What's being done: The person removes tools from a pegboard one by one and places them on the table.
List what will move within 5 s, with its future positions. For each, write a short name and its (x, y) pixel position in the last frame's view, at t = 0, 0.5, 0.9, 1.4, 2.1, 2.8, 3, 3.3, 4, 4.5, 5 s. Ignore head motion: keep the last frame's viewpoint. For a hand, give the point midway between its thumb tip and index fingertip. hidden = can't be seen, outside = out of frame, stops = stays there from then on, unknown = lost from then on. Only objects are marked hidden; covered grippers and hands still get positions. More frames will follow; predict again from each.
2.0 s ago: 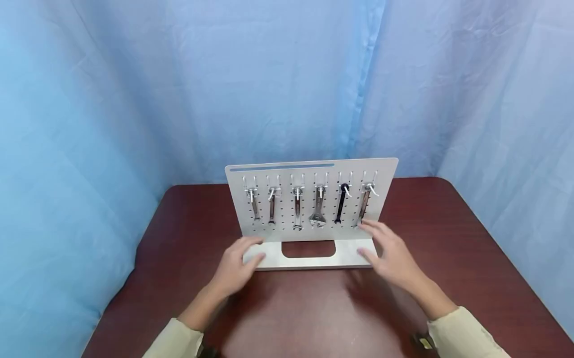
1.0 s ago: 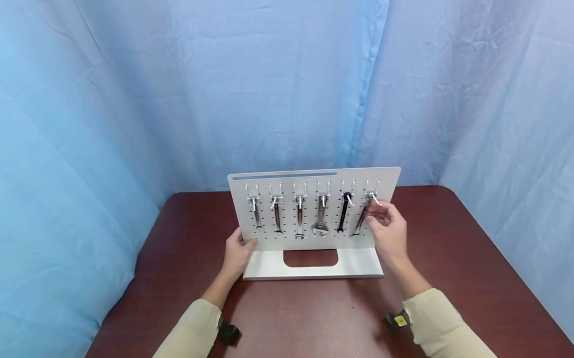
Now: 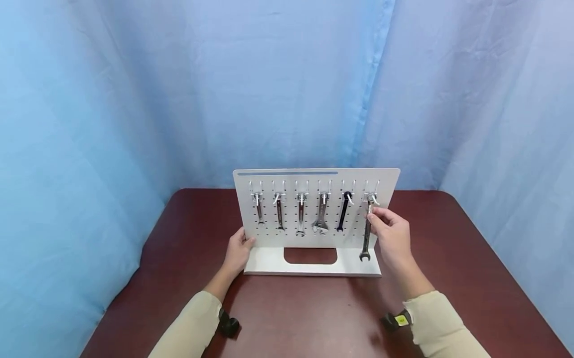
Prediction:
large silver combination wrench: (368, 230) (371, 233) (374, 236) (376, 237) (393, 237) (404, 239) (402, 242) (400, 249) (393, 257) stops
right hand: (371, 211) (373, 215) (376, 217) (378, 219) (395, 218) (405, 220) (403, 224) (401, 231) (394, 242) stops

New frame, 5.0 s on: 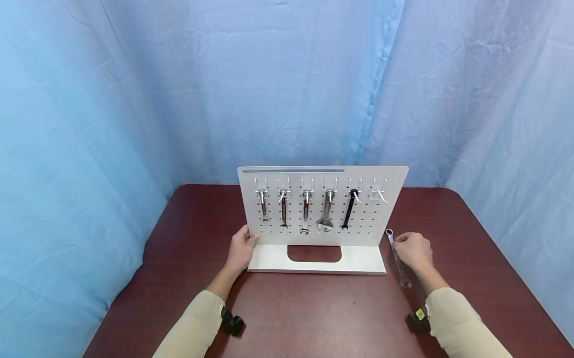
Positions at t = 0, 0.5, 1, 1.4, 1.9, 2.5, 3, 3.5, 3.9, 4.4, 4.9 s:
purple combination wrench: (349, 210) (349, 210) (349, 210) (345, 212) (352, 217) (354, 223) (355, 226) (361, 231) (378, 234) (413, 236) (417, 244)
right hand: (398, 240) (384, 220) (359, 208) (352, 208) (355, 210) (357, 214) (359, 217) (364, 222) (381, 224) (413, 226) (417, 234)

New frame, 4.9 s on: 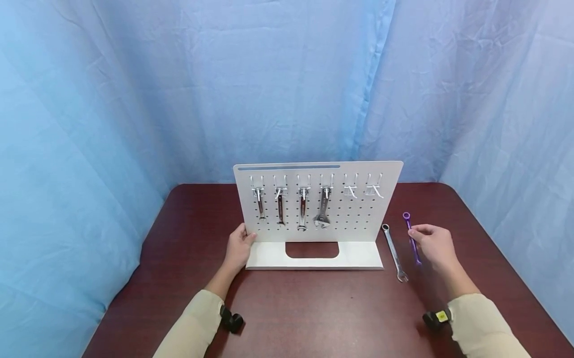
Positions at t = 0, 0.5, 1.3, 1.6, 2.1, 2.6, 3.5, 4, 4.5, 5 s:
purple combination wrench: (413, 239) (410, 247) (406, 250) stops
right hand: (413, 228) (409, 241) (407, 243) (407, 242) (407, 243) (397, 227) (339, 211) (326, 209) (324, 215) (327, 216)

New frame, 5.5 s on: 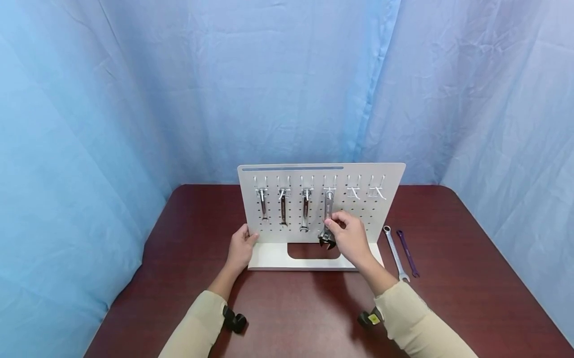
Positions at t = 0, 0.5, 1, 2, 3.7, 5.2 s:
silver adjustable wrench: (328, 221) (330, 223) (333, 229) (412, 252) (424, 253) (424, 254)
right hand: (329, 221) (330, 223) (333, 229) (412, 247) (421, 241) (308, 209)

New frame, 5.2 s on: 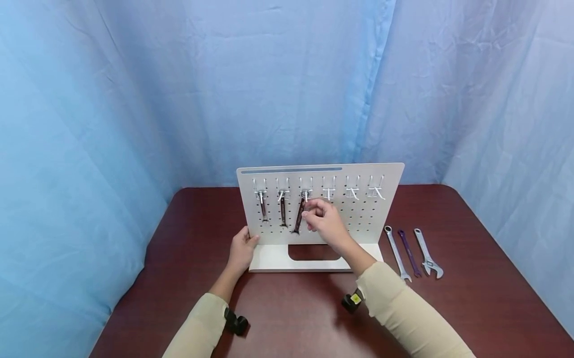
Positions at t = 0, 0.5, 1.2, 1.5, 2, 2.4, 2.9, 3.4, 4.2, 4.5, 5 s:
silver ratcheting combination wrench: (300, 214) (304, 225) (309, 233) (323, 236) (389, 236) (432, 240) (448, 248) (446, 252) stops
right hand: (307, 211) (306, 222) (310, 231) (324, 233) (387, 229) (432, 229) (448, 238) (444, 243) (442, 238) (422, 229) (373, 228)

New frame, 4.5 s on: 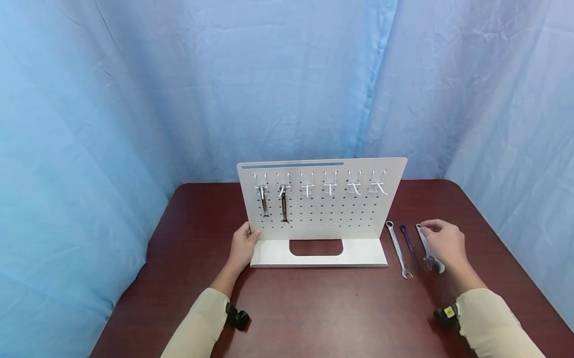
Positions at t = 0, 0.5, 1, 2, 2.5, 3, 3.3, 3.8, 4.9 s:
small chrome combination wrench: (283, 205) (283, 205) (283, 205) (283, 205) (279, 210) (282, 216) (281, 219) (284, 230) (362, 243)
right hand: (424, 225) (374, 223) (335, 220) (293, 208) (284, 212) (284, 216) (283, 218) (286, 229) (363, 240)

